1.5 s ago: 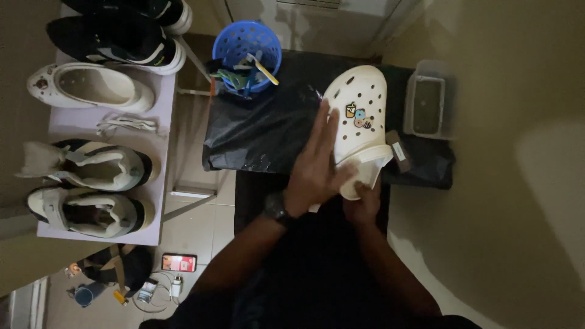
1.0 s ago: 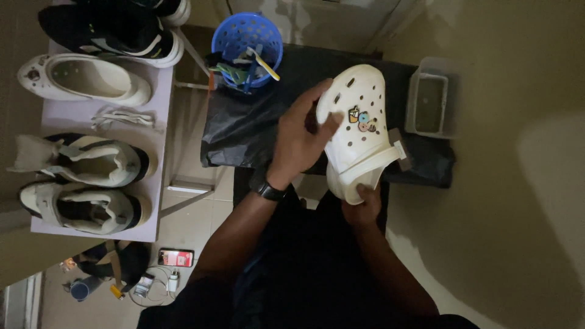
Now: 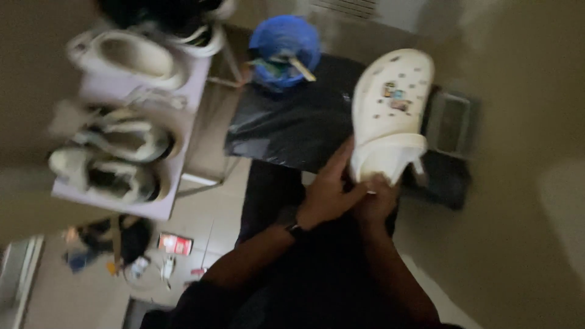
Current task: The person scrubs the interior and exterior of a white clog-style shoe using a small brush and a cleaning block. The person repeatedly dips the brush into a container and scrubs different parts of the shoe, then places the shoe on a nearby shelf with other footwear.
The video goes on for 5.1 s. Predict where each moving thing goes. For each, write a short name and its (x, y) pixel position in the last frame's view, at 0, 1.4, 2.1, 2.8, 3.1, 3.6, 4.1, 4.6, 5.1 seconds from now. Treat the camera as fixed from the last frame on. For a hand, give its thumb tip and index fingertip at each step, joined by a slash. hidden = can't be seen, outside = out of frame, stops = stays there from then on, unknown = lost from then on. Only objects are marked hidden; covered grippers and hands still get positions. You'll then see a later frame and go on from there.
white clog with colorful charm cluster: (391, 119) (54, 68) (86, 93) (97, 94) (95, 94) (107, 91) (135, 88) (115, 92) (115, 92)
white clog with donut and drink charms: (128, 58) (128, 58) (93, 54) (81, 55) (87, 54) (50, 35) (53, 36) (19, 43) (42, 63)
left hand: (368, 185)/(353, 138) (90, 88)/(56, 107) (121, 103)/(99, 123) (132, 107)/(110, 123) (132, 109)/(110, 124) (147, 104)/(119, 120) (168, 98)/(140, 115) (91, 43)/(63, 68) (144, 98)/(68, 83)
right hand: (372, 178)/(376, 172) (120, 76)/(109, 55) (173, 76)/(151, 55) (153, 70)/(146, 68) (159, 71)/(157, 68) (145, 49)/(144, 47) (148, 50)/(147, 47) (145, 59)/(140, 56) (160, 70)/(158, 26)

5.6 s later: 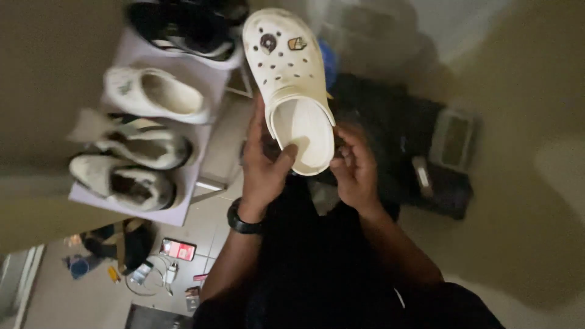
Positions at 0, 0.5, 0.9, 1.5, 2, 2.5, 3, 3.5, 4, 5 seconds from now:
white clog with donut and drink charms: (291, 91) (369, 141) (369, 141) (374, 154) (376, 156) (373, 150) (368, 152) (390, 159) (413, 155) (401, 156)
left hand: (290, 144)/(254, 93) (340, 176)/(341, 127) (339, 179)/(341, 127) (344, 192)/(348, 138) (348, 195)/(346, 145) (342, 191)/(344, 137) (338, 193)/(338, 138) (361, 195)/(361, 146) (377, 186)/(386, 135) (373, 189)/(375, 141)
right hand: (334, 157)/(339, 130) (359, 176)/(355, 174) (364, 159)/(360, 153) (405, 116)/(393, 115) (429, 100)/(418, 97) (356, 155)/(354, 156) (378, 121)/(376, 116) (411, 101)/(410, 95) (383, 197)/(376, 203) (436, 117)/(434, 114)

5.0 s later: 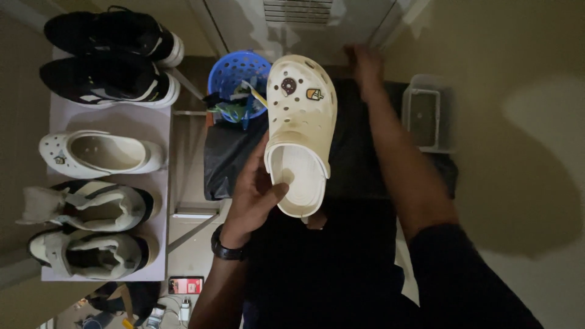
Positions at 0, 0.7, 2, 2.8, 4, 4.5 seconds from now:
white clog with donut and drink charms: (300, 135) (314, 135) (348, 152) (338, 151) (306, 140) (302, 141)
blue plastic basket with cleaning tools: (241, 85) (241, 85) (241, 85) (241, 85) (224, 85) (216, 83)
left hand: (288, 183)/(268, 133) (297, 180)/(281, 128) (325, 199)/(314, 145) (317, 198)/(308, 147) (288, 192)/(273, 135) (286, 191)/(273, 135)
right hand: (349, 53)/(348, 50) (363, 120)/(349, 138) (297, 136)/(284, 130) (297, 54)/(293, 50) (239, 58)/(233, 59) (205, 32)/(202, 42)

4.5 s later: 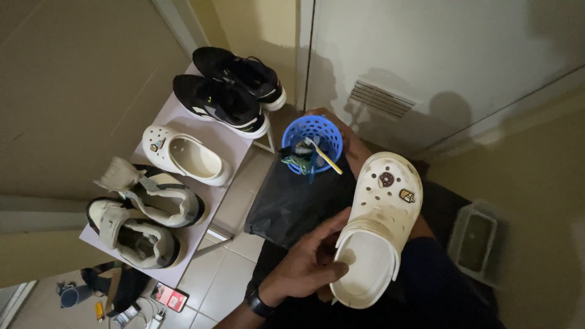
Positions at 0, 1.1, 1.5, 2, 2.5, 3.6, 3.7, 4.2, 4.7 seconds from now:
white clog with donut and drink charms: (378, 228) (386, 251) (387, 258) (400, 268) (378, 220) (384, 231) stops
left hand: (348, 267)/(351, 210) (354, 290)/(357, 229) (353, 297)/(357, 235) (365, 306)/(370, 246) (355, 244)/(358, 205) (370, 233)/(381, 219) (370, 234)/(380, 219) (371, 242)/(382, 218) (347, 228)/(356, 210)
right hand: (312, 100)/(305, 104) (318, 120)/(310, 125) (343, 130)/(341, 124) (305, 194)/(328, 165) (397, 252)/(401, 239) (391, 250)/(398, 235) (390, 251)/(398, 236) (393, 251)/(400, 236) (396, 253)/(407, 237)

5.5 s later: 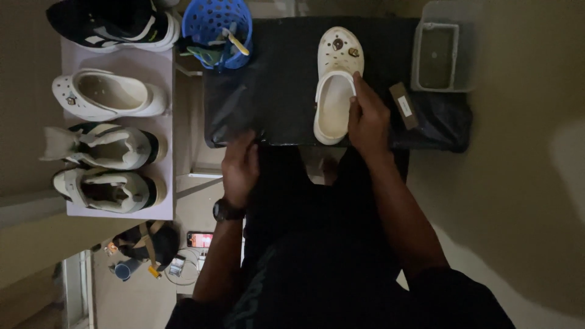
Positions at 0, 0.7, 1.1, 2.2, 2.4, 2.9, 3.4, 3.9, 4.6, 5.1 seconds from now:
white clog with donut and drink charms: (338, 85) (343, 87) (288, 50) (260, 52) (259, 52) (261, 64) (267, 66) (264, 71) (310, 79) (330, 83)
left hand: (254, 148)/(254, 136) (330, 111)/(328, 72) (258, 85)/(247, 29) (231, 89)/(211, 42) (228, 91)/(210, 42) (232, 99)/(215, 51) (239, 102)/(225, 59) (236, 104)/(223, 63) (290, 105)/(284, 66) (313, 96)/(311, 68)
right hand: (355, 97)/(358, 75) (364, 97)/(366, 79) (318, 119)/(310, 119) (292, 78)/(287, 68) (296, 52)/(292, 45) outside (325, 125)/(311, 132) (346, 36)/(330, 50) (358, 11)/outside (356, 72)/(370, 52)

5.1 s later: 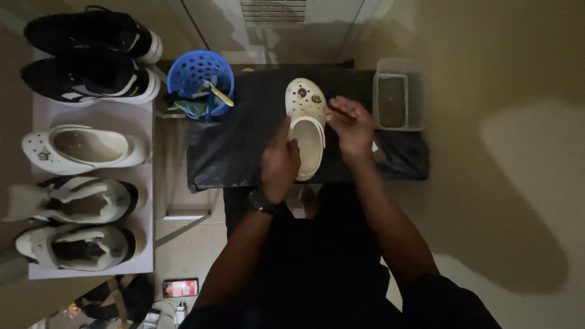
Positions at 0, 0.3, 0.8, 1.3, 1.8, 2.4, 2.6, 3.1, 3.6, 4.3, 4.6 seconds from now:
brown block brush with white label: (376, 149) (376, 149) (376, 149) (368, 139) (366, 139) (405, 88) (393, 89) (402, 87) (440, 68) (414, 85) (480, 54)
left hand: (291, 140)/(288, 116) (291, 132)/(293, 113) (289, 164)/(296, 157) (301, 176)/(305, 160) (304, 174)/(306, 166) (306, 175)/(306, 168) (304, 176)/(305, 168) (305, 175)/(306, 167) (305, 178)/(306, 166) (307, 178)/(307, 169) (307, 178)/(307, 171)
right hand: (328, 116)/(338, 99) (316, 125)/(316, 113) (315, 166)/(310, 163) (367, 150)/(373, 136) (364, 153)/(367, 141) (401, 96)/(413, 76) (388, 99)/(396, 84) (397, 93)/(411, 69) (436, 74)/(468, 43) (407, 92)/(421, 72) (468, 68)/(528, 46)

